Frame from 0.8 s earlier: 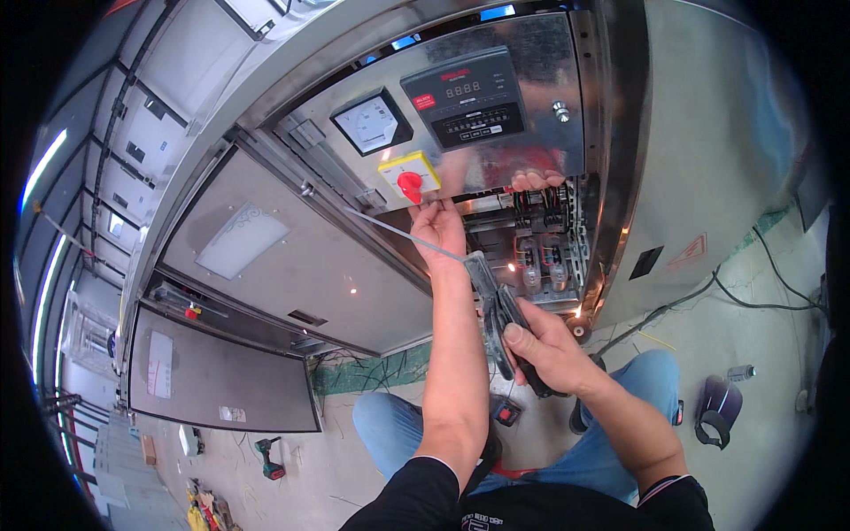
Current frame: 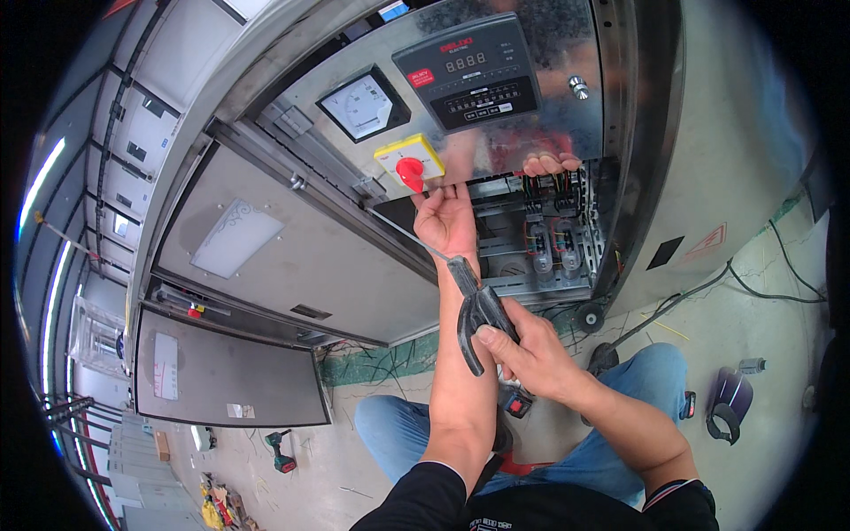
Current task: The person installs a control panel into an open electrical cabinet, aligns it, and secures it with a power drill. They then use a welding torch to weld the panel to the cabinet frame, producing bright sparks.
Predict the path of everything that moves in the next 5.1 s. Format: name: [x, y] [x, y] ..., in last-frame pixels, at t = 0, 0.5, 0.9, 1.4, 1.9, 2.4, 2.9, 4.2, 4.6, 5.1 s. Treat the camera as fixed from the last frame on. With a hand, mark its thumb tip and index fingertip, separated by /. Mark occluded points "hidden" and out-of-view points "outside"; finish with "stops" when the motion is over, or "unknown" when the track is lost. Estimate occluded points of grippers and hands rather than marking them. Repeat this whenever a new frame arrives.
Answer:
left hand: [440, 193]/[409, 168] [438, 191]/[411, 169] [437, 193]/[413, 171] [438, 192]/[413, 172] [439, 192]/[411, 169] [442, 199]/[426, 178] [436, 191]/[426, 176] [443, 193]/[421, 172] stops

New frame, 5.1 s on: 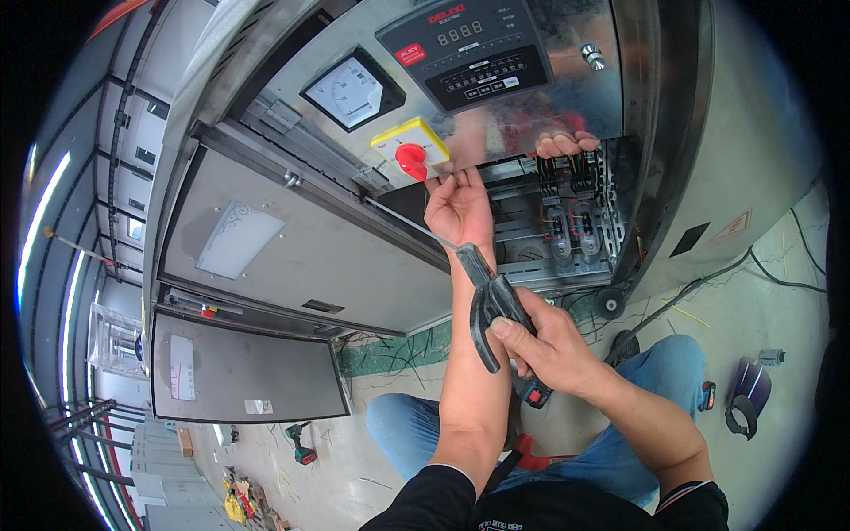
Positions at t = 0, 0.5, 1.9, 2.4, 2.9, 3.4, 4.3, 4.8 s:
black welding electrode holder with rod: [495, 299] [491, 301] [510, 303] [510, 303] [513, 305] [543, 303] [503, 294] [500, 291]
left hand: [448, 181]/[423, 156] [444, 183]/[430, 166] [452, 185]/[427, 157] [461, 181]/[435, 152] [461, 178]/[438, 150] [317, 220]/[322, 200] [331, 61]/[297, 39] [326, 46]/[303, 37]
right hand: [496, 325]/[493, 308] [490, 325]/[487, 319] [507, 327]/[500, 303] [511, 326]/[508, 319] [517, 329]/[505, 306] [546, 331]/[525, 314] [513, 326]/[498, 312] [510, 322]/[495, 309]

